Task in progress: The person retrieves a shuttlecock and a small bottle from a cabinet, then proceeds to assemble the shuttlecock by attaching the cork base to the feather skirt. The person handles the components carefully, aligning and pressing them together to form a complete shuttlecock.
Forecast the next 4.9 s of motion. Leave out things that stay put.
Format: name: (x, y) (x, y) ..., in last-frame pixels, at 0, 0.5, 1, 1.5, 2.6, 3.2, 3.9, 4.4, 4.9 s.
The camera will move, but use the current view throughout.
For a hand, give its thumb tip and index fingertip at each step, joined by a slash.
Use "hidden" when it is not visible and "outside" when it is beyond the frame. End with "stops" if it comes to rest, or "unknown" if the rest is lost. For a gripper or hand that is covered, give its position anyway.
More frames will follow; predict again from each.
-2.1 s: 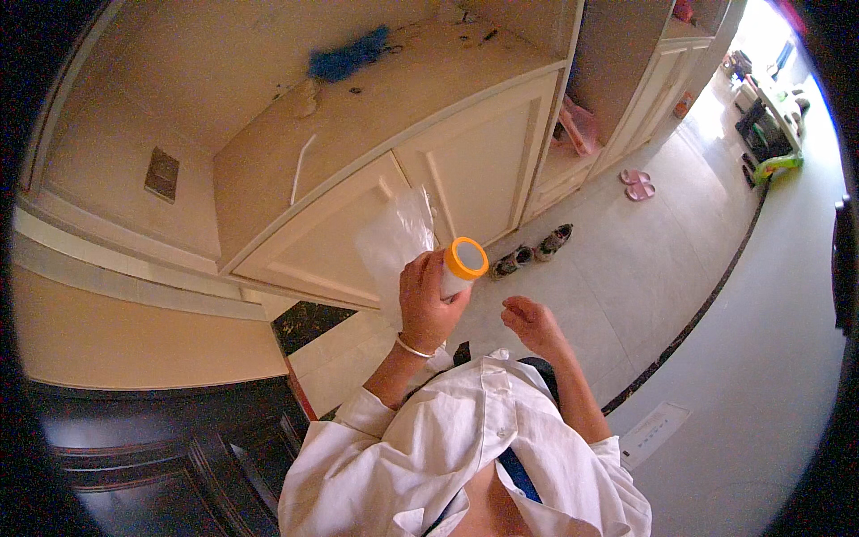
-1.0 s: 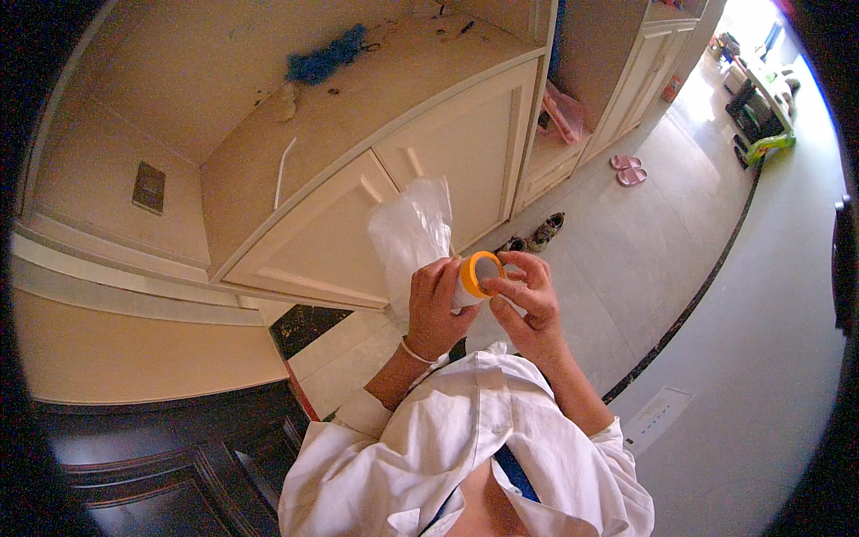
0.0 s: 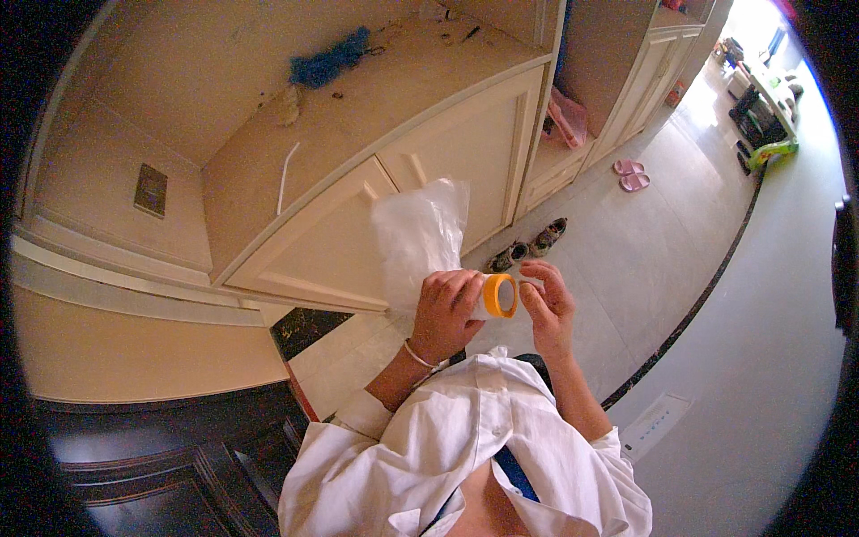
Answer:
plastic film roll with orange tape edge: (472, 297) (493, 310) (454, 311) (295, 182) (191, 208) (204, 200) (195, 175) stops
crumpled blue shoe cover: (313, 70) (313, 70) (313, 70) (313, 70) (313, 70) (313, 70) (313, 70) (319, 77) (273, 65)
crumpled blue shoe cover: (349, 50) (349, 50) (349, 50) (349, 50) (349, 50) (349, 50) (366, 56) (382, 34) (357, 38)
left hand: (480, 312)/(482, 277) (493, 325)/(500, 292) (468, 279)/(450, 245) (307, 162)/(330, 158) (197, 185)/(192, 194) (228, 187)/(213, 172) (317, 186)/(307, 166) (316, 95)/(312, 77) (257, 85)/(257, 69)
right hand: (521, 290)/(524, 273) (523, 304)/(522, 288) (562, 304)/(554, 297) (536, 298)/(527, 300) (501, 221)/(498, 222) (454, 136)/(446, 129) (376, 60)/(375, 47) (399, 30)/(399, 18) (374, 37)/(366, 27)

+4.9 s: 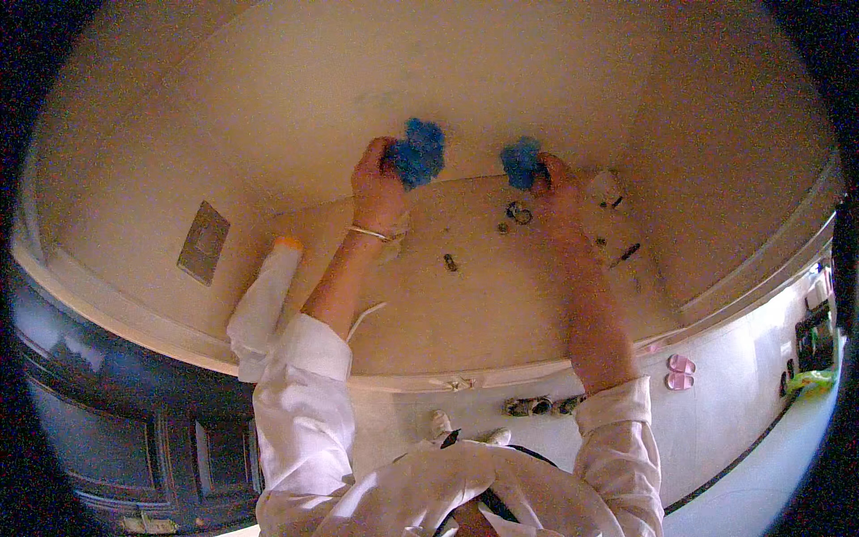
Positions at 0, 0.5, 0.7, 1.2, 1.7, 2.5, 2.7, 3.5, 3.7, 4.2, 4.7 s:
crumpled blue shoe cover: (416, 153) (394, 281) (418, 295) (319, 277) (301, 291) (297, 295) (305, 294) stops
crumpled blue shoe cover: (522, 162) (432, 247) (435, 243) (316, 231) (325, 254) (337, 257) stops
small blue and silver metal piece: (514, 209) (514, 209) (514, 209) (515, 218) (498, 206) (515, 181) (528, 168) (512, 206) (508, 217) (508, 234) (505, 238)
left hand: (388, 165)/(396, 144) (378, 281)/(389, 259) (418, 298)/(426, 265) (316, 248)/(307, 248) (324, 278)/(326, 261) (341, 310)/(346, 275) (380, 311)/(385, 284) (441, 254)/(448, 239) (443, 249)/(446, 233) (445, 245)/(450, 230) (453, 240)/(456, 231)
right hand: (540, 176)/(540, 159) (466, 291)/(444, 268) (463, 305)/(434, 284) (524, 217)/(514, 203) (504, 206)/(492, 195) (524, 181)/(514, 171) (538, 172)/(532, 161) (500, 224)/(508, 220) (496, 223)/(507, 226) (485, 213)/(492, 227) (481, 224)/(489, 233)

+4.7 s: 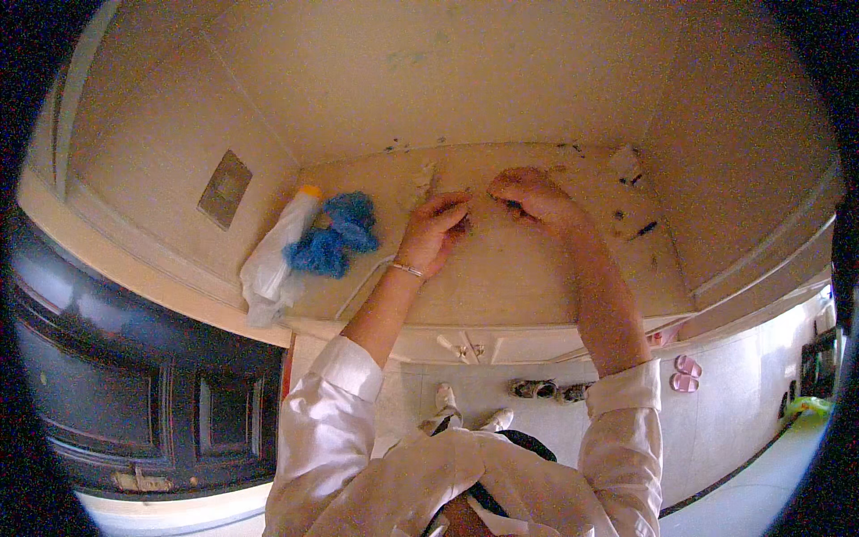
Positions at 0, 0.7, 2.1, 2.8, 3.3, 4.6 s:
small oblong metal clasp: (463, 222) (452, 219) (482, 223) (484, 221) (483, 219) (475, 223)
left hand: (462, 207)/(466, 199) (446, 204)/(451, 196) (477, 226)/(482, 215) (484, 224)/(487, 215) (480, 225)/(482, 213) (475, 228)/(475, 217)
right hand: (490, 193)/(498, 202) (519, 184)/(525, 173) (594, 180)/(599, 174) (612, 200)/(613, 199) (630, 194)/(627, 196) (606, 166)/(607, 167)

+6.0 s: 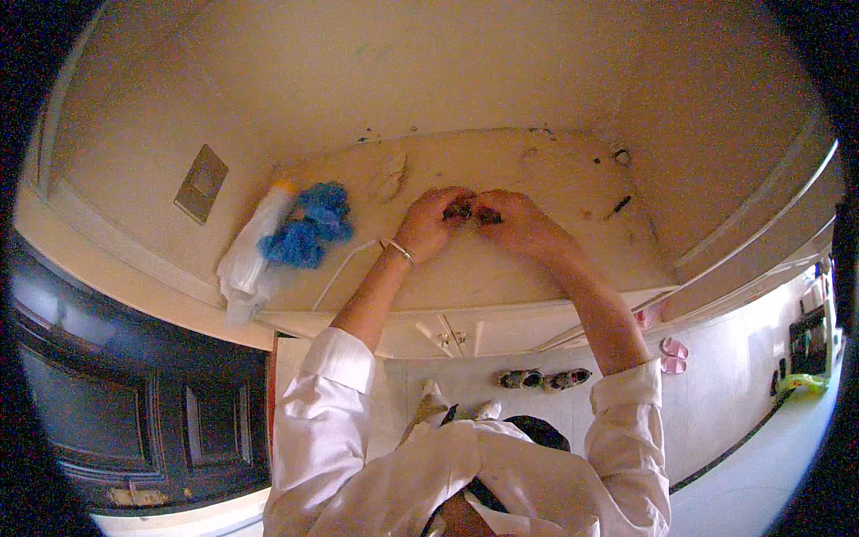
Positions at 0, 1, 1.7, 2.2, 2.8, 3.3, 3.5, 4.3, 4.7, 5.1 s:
small blue and silver metal piece: (489, 215) (482, 218) (486, 211) (474, 215) (465, 220) (473, 214) (473, 212) hidden hidden hidden
small oblong metal clasp: (458, 211) (452, 205) (459, 210) (449, 210) (446, 210) (424, 205) (431, 223) hidden hidden hidden
small black-handled screwdriver: (620, 205) (620, 205) (620, 205) (620, 205) (620, 205) (620, 205) (620, 205) (620, 205) (608, 204) (605, 191)
left hand: (463, 218)/(470, 199) (454, 210)/(458, 191) (456, 201)/(461, 189) (445, 201)/(456, 191) (443, 207)/(453, 193) (425, 200)/(437, 185) (439, 204)/(448, 204) (447, 277)/(462, 283) (458, 361)/(467, 367) (466, 365)/(476, 365)
right hand: (483, 229)/(479, 214) (479, 227)/(472, 212) (479, 216)/(471, 204) (471, 223)/(461, 207) (465, 225)/(463, 211) (469, 219)/(472, 211) (464, 220)/(468, 208) (567, 209)/(568, 202) (611, 205)/(614, 201) (599, 191)/(600, 185)

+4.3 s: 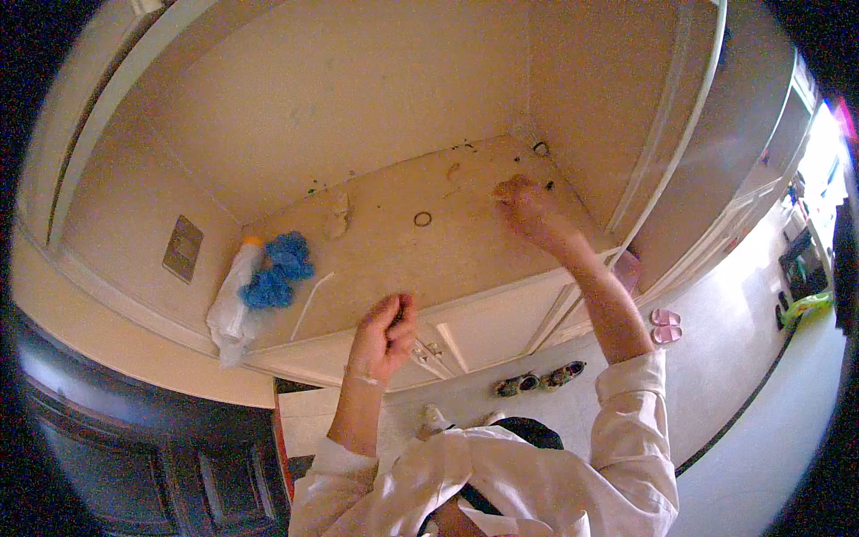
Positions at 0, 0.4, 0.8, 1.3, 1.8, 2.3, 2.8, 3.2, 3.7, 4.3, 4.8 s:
small blue and silver metal piece: hidden hidden hidden hidden hidden hidden hidden hidden (500, 382) (511, 408) (475, 439)
metal key ring: (423, 219) (423, 219) (423, 219) (423, 219) (423, 219) (420, 223) (427, 240) (426, 320) (465, 380) (479, 403) (435, 429)
small black-handled screwdriver: (549, 187) (541, 196) (530, 185) (388, 329) (377, 347) (387, 390) (405, 399) (426, 424) (463, 417) (476, 440) (416, 455)
left hand: (396, 298)/(412, 300) (427, 373)/(437, 377) (435, 375)/(445, 374) (394, 336)/(426, 333) (395, 343)/(401, 337) (391, 366)/(401, 370) (407, 377)/(415, 380) (419, 393)/(429, 393) (446, 385)/(451, 385) (473, 397)/(469, 405) (430, 421)/(429, 423)
right hand: (504, 210)/(504, 203) (549, 196)/(552, 192) (530, 186)/(531, 180) (415, 320)/(410, 313) (411, 345)/(407, 341) (430, 221)/(432, 217) (432, 242)/(435, 234) (433, 316)/(435, 319) (479, 360)/(468, 368) (509, 375)/(486, 383) (525, 417)/(480, 408)

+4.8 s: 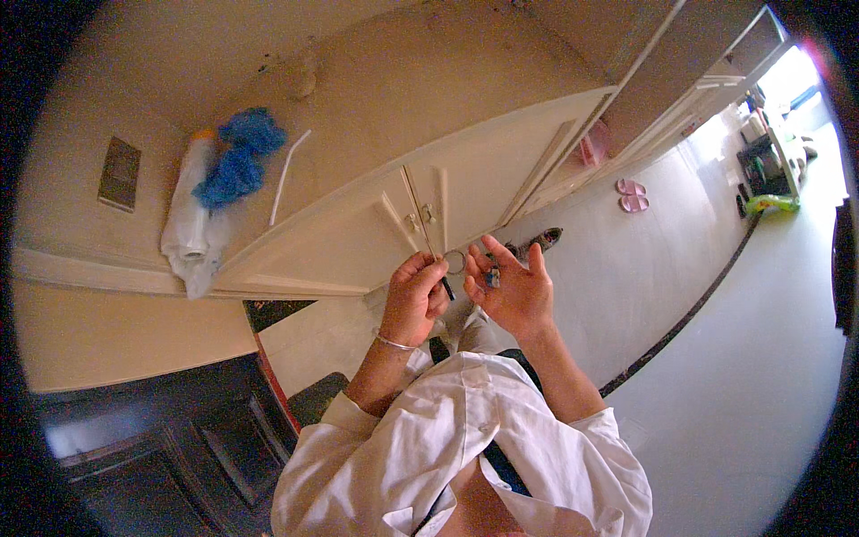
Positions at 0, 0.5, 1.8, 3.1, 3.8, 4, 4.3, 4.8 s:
small blue and silver metal piece: (493, 278) (488, 296) (545, 324) (541, 319) (558, 323) (580, 313) (591, 303) (606, 324)
metal key ring: (454, 262) (464, 284) (509, 321) hidden hidden hidden (577, 292) (604, 304)
small black-handled screwdriver: (447, 287) (457, 307) (511, 345) hidden hidden hidden (568, 310) (595, 316)
left hand: (441, 263)/(440, 266) (453, 284)/(451, 286) (505, 329)/(502, 333) (499, 317)/(493, 325) (530, 317)/(524, 323) (545, 307)/(541, 311) (570, 290)/(566, 293) (600, 299)/(596, 302)
right hand: (539, 242)/(491, 239) (519, 293)/(495, 273) (555, 321)/(543, 313) (545, 306)/(541, 317) (567, 309)/(557, 311) (591, 304)/(578, 306) (604, 303)/(591, 300) (614, 331)/(609, 322)

